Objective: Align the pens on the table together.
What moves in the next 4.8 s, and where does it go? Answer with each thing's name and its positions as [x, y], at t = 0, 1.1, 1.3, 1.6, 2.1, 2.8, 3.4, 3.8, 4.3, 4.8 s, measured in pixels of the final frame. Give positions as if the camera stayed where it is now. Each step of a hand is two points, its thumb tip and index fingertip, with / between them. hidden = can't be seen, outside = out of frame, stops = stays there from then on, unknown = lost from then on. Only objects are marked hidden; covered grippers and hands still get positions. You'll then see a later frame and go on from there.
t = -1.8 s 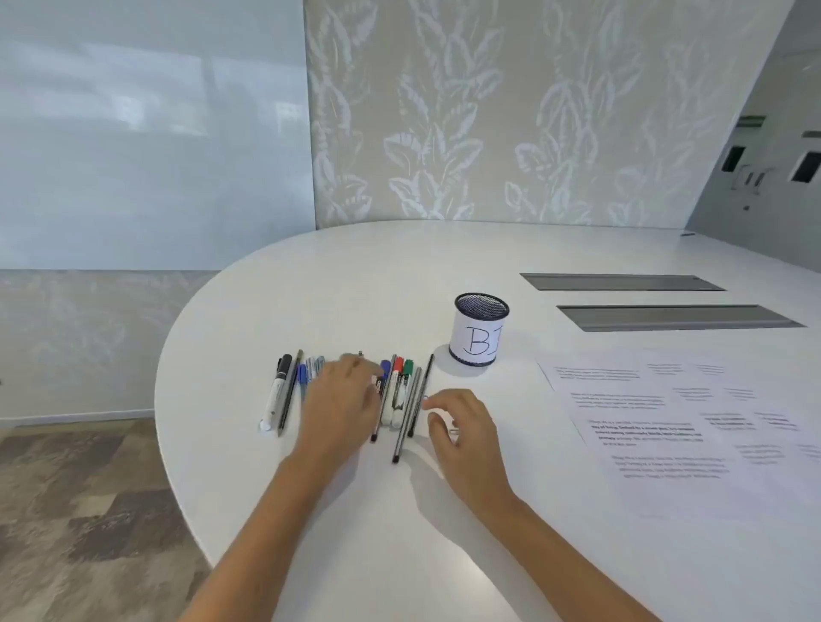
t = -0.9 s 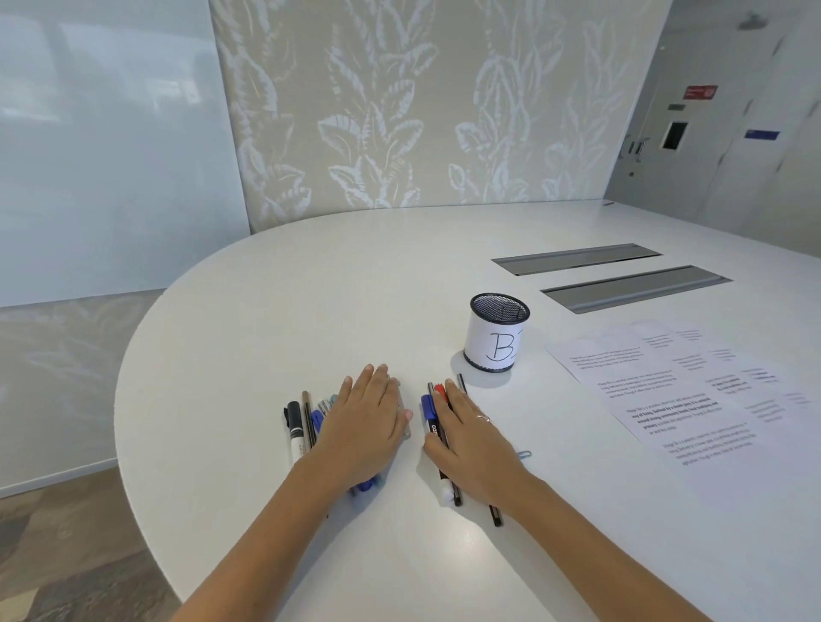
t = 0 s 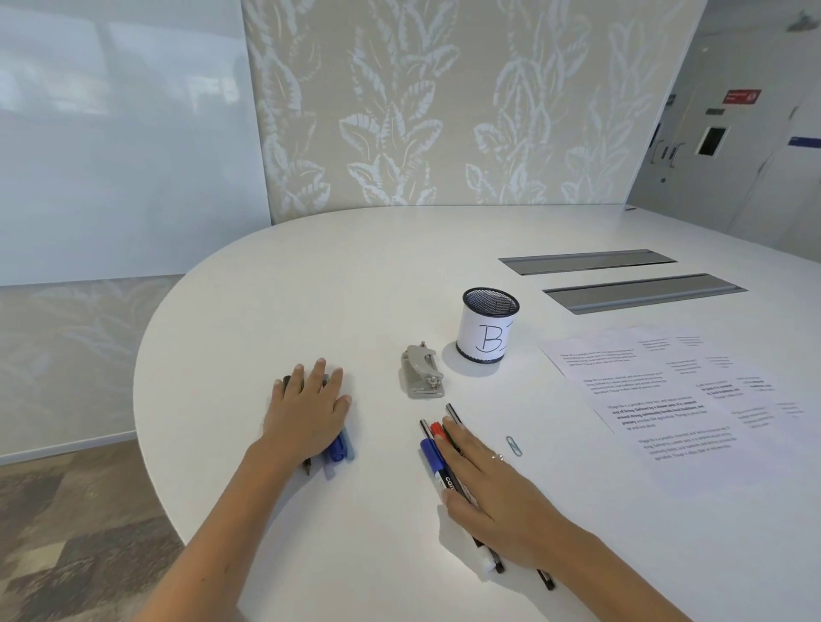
bunch of pens and markers: [443, 472] [349, 414] [353, 412] [354, 414] [353, 414] [340, 413] [343, 410] [340, 411] [343, 404] [356, 414]
left hand: [343, 393]/[336, 364] [335, 387]/[346, 366] [343, 392]/[351, 365] [323, 426]/[325, 420] [340, 404]/[346, 383] [356, 344]/[372, 352] [366, 332]/[378, 349] [352, 329]/[373, 356] [343, 344]/[370, 359] [342, 340]/[358, 340]
right hand: [440, 486]/[433, 426] [405, 373]/[395, 358] [467, 410]/[468, 384] [470, 474]/[483, 420] [367, 450]/[392, 396] [334, 453]/[352, 390] [326, 448]/[356, 375] [326, 439]/[355, 379] [303, 456]/[304, 393] [394, 369]/[396, 349]

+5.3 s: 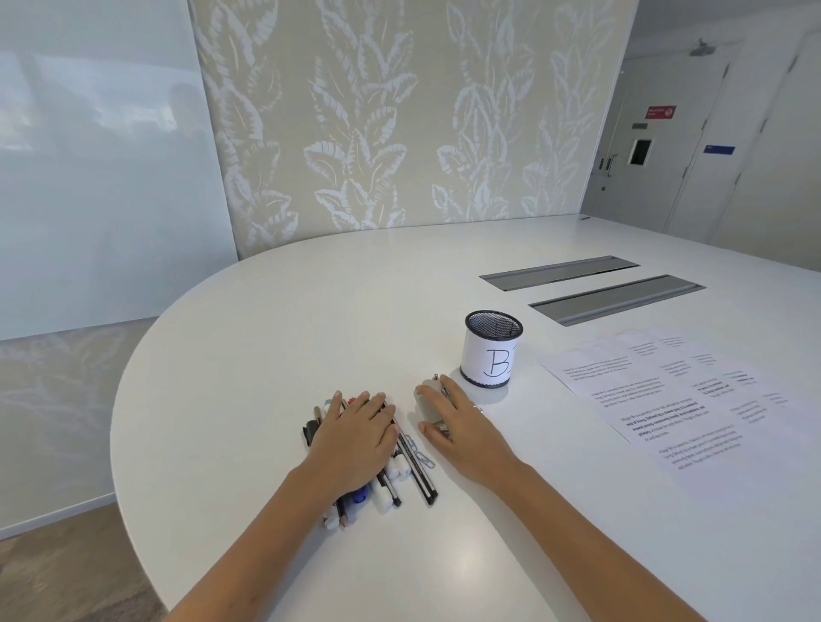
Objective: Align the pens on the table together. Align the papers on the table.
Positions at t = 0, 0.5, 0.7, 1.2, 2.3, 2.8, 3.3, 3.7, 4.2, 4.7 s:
bunch of pens and markers: [366, 464] [338, 445] stops
grey metal hole punch: [436, 404] [506, 410] [537, 413] [542, 422] stops
printed paper sheet: [657, 414] [657, 414] [657, 414] [657, 414] [661, 413] [677, 385] [675, 408] [682, 412] [673, 411] [675, 413]
left hand: [393, 424]/[394, 395] [517, 401]/[503, 401] [553, 393]/[549, 400] [661, 391]/[624, 361] [643, 402]/[607, 375] [631, 370]/[596, 341] [619, 388]/[615, 360] [638, 390]/[623, 363] [633, 394]/[615, 367] [631, 393]/[609, 366]
right hand: [423, 422]/[419, 386] [499, 438]/[494, 398] [531, 437]/[520, 393] [651, 381]/[645, 362] [681, 380]/[691, 383] [703, 356]/[704, 365] [706, 386]/[729, 371] [710, 386]/[727, 374] [694, 385]/[715, 368] [695, 384]/[715, 366]

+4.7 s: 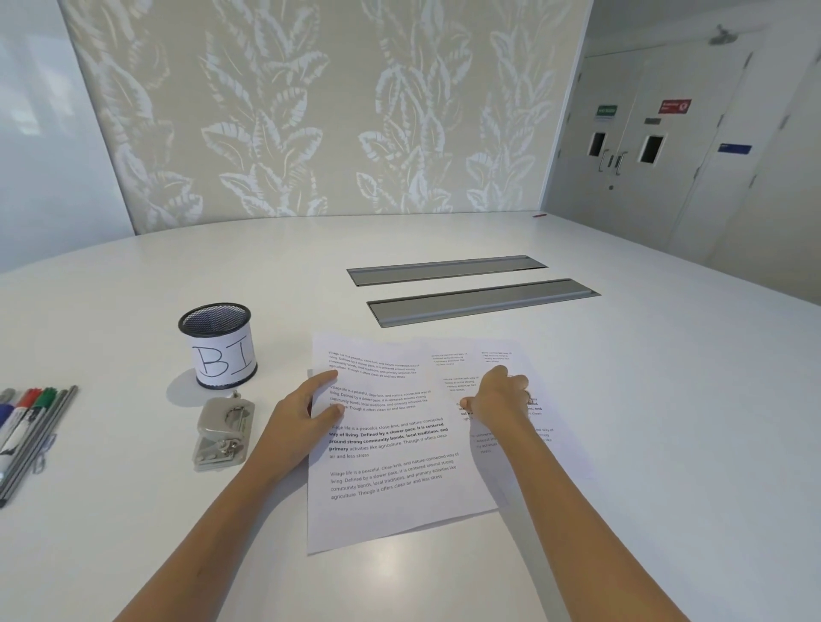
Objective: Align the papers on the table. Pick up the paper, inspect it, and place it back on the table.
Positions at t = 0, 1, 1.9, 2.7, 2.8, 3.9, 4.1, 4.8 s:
printed paper sheet: [390, 433] [386, 434] [307, 461] hidden hidden hidden hidden hidden
printed paper sheet: [468, 408] [493, 353] [384, 436] [383, 439] [385, 440] [296, 485] hidden hidden
printed paper sheet: [539, 408] [539, 408] [492, 392] [504, 408] [505, 406] [403, 434] [399, 436] [394, 364]
left hand: [341, 406]/[338, 374] [333, 408]/[334, 376] [324, 406]/[310, 381] [323, 405]/[321, 381] [322, 404]/[320, 381] [326, 399]/[327, 388] [317, 387]/[320, 403] [327, 336]/[334, 327]
right hand: [464, 402]/[500, 383] [551, 325]/[555, 326] [485, 390]/[508, 384] [499, 414]/[534, 403] [515, 405]/[542, 395] [465, 406]/[472, 410] [467, 421]/[477, 425] [451, 350]/[445, 336]

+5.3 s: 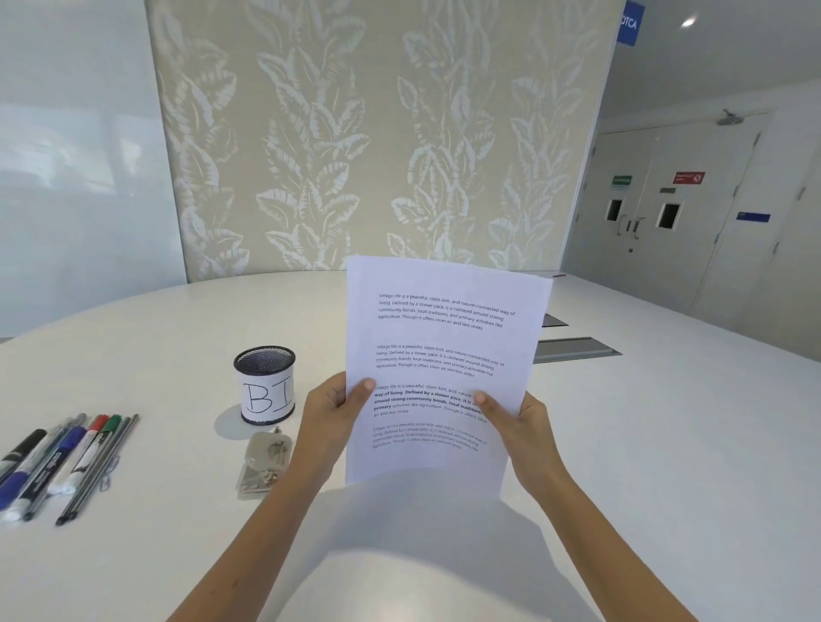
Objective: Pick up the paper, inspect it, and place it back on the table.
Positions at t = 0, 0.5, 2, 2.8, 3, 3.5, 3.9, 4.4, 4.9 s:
printed paper sheet: [436, 382] [431, 381] [434, 373] [430, 389] [433, 362] [437, 326] [438, 333] [430, 371] [435, 374]
left hand: [371, 379]/[379, 378] [372, 397]/[375, 392] [359, 362]/[363, 355] [359, 391]/[335, 365] [356, 343]/[307, 289] [394, 327]/[401, 336] [382, 329]/[392, 329] [378, 378]/[389, 370] [389, 403]/[399, 394]
right hand: [477, 390]/[474, 381] [469, 411]/[465, 403] [507, 371]/[506, 367] [493, 414]/[494, 405] [506, 367]/[508, 361] [519, 255]/[528, 250] [478, 327]/[472, 314] [468, 376]/[460, 366] [456, 410]/[454, 398]

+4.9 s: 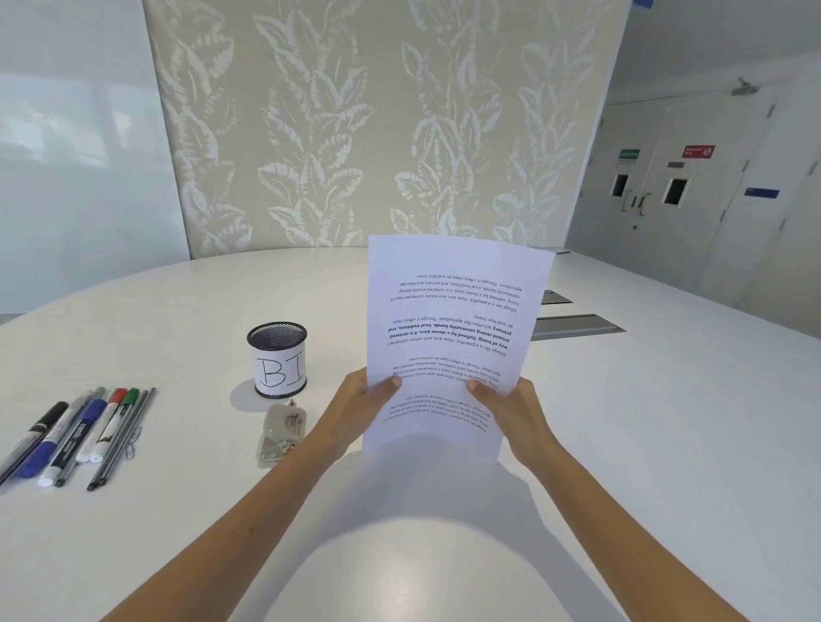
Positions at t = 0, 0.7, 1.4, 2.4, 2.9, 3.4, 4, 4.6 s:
grey metal hole punch: [281, 433] [281, 433] [281, 433] [281, 433] [281, 433] [281, 433] [287, 450] [279, 421]
printed paper sheet: [448, 349] [444, 331] [447, 335] [449, 359] [442, 350] [472, 374] [444, 423] [417, 414]
left hand: [403, 377]/[412, 369] [400, 300]/[397, 297] [374, 328]/[377, 322] [382, 373]/[382, 364] [406, 384]/[399, 372] [332, 376]/[320, 368] [278, 425]/[274, 433] [293, 409]/[293, 414]
right hand: [468, 384]/[466, 373] [511, 322]/[516, 320] [518, 332]/[515, 314] [527, 376]/[536, 371] [494, 378]/[498, 375] [521, 404]/[518, 398] [499, 429]/[496, 426] [477, 410]/[474, 404]

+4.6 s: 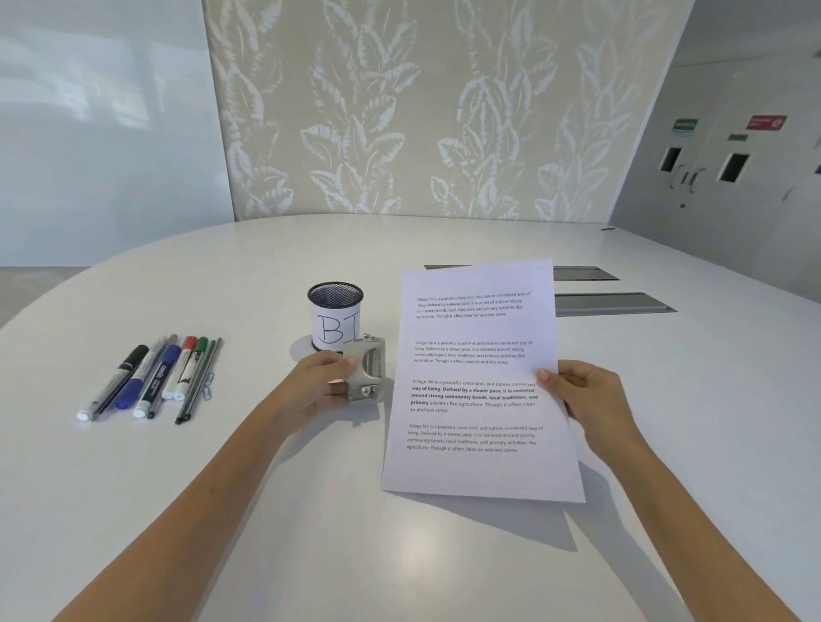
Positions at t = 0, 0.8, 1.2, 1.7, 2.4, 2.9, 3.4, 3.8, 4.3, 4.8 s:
grey metal hole punch: [364, 368] [357, 376] [358, 375] [361, 373] [359, 372] [358, 372] [357, 373] [360, 376] [365, 382] [369, 386]
printed paper sheet: [477, 376] [466, 370] [448, 369] [444, 365] [442, 373] [440, 374] [441, 376] [442, 378] [447, 382] [447, 387]
left hand: [358, 363]/[358, 368] [357, 367]/[362, 372] [359, 367]/[360, 371] [358, 369]/[354, 365] [357, 369]/[367, 368] [355, 368]/[363, 366] [356, 367]/[366, 368] [363, 368]/[368, 373] [367, 372]/[367, 381] [366, 383]/[365, 383]
right hand: [539, 375]/[537, 369] [530, 356]/[529, 352] [506, 356]/[505, 352] [502, 354]/[499, 348] [497, 364]/[494, 358] [495, 365]/[493, 358] [494, 368]/[491, 360] [496, 370]/[493, 364] [500, 373]/[496, 369] [500, 382]/[497, 378]

